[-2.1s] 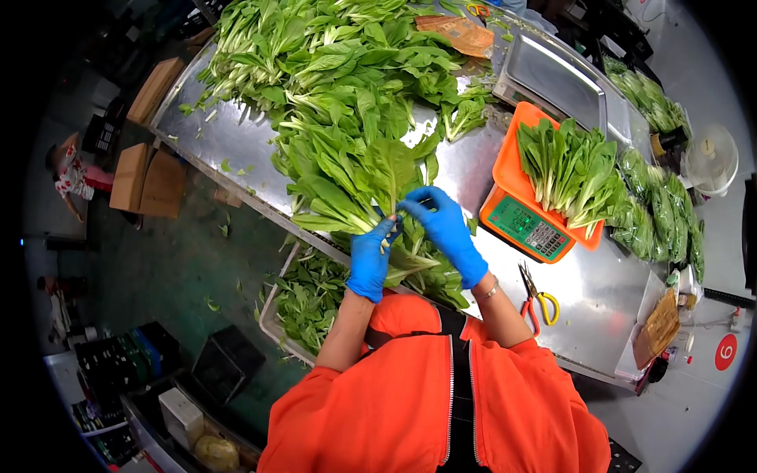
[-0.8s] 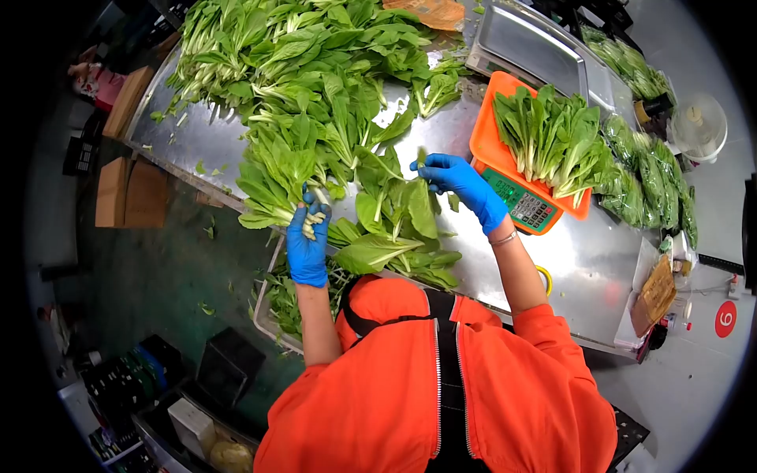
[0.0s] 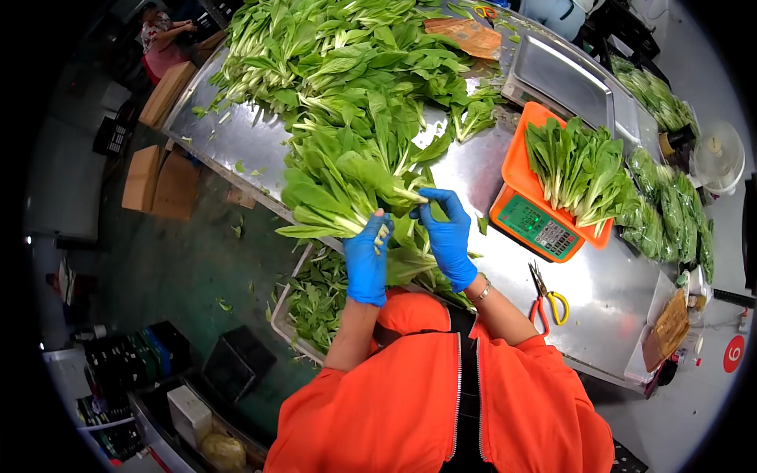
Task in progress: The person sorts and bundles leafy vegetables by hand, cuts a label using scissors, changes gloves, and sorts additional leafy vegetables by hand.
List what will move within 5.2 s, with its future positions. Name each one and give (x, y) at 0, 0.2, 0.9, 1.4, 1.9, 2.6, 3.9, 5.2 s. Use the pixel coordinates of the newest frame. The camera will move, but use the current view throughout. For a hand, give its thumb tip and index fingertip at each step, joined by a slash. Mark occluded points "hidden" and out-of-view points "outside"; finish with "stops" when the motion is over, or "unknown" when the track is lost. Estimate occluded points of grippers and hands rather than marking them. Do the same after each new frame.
bunch of leafy greens: (331, 195) (341, 200) (339, 187) (299, 206) (321, 189) (351, 179) (344, 175) (300, 199)
pale-stemmed bok choy plant: hidden hidden hidden (391, 158) (430, 137) (389, 161) hidden hidden
left hand: (374, 211)/(376, 220) (377, 218)/(378, 226) (383, 206)/(382, 206) (316, 220)/(323, 208) (340, 210)/(347, 202) (389, 210)/(393, 205) (376, 210)/(375, 207) (327, 217)/(330, 201)
right hand: (422, 203)/(423, 192) (414, 217)/(416, 205) (411, 233)/(416, 218) (419, 180)/(429, 194) (432, 172)/(425, 177) (403, 204)/(402, 195) (406, 248)/(411, 236) (411, 171)/(416, 171)

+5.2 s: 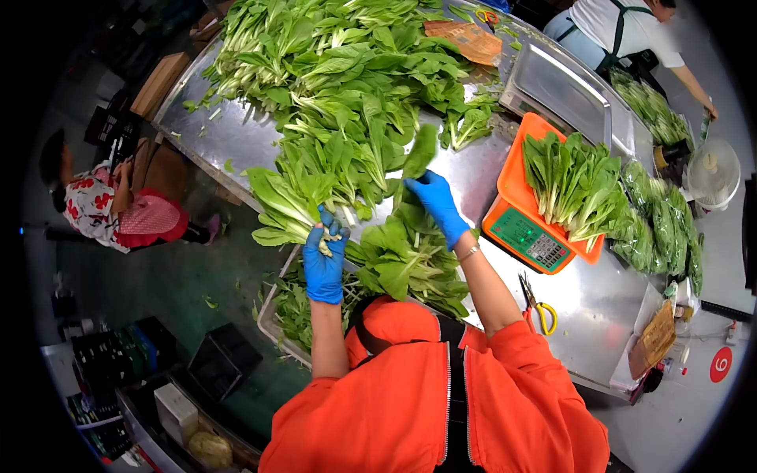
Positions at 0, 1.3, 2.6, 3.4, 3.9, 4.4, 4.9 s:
bunch of leafy greens: (291, 207) (271, 209) (325, 193) (347, 193) (353, 195) stops
long-leaved bok choy plant: (378, 160) (378, 160) (386, 146) (424, 194) (424, 196) hidden hidden
left hand: (319, 227)/(322, 210) (309, 222)/(313, 212) (360, 217)/(363, 217) (392, 229)/(393, 228) (395, 230)/(402, 224) (390, 230)/(394, 227) (409, 237)/(405, 223)
right hand: (405, 180)/(410, 179) (396, 175)/(400, 174) (397, 194)/(403, 184) (425, 238)/(424, 227) (415, 238)/(417, 221) (429, 269)/(424, 254) (401, 222)/(411, 213)

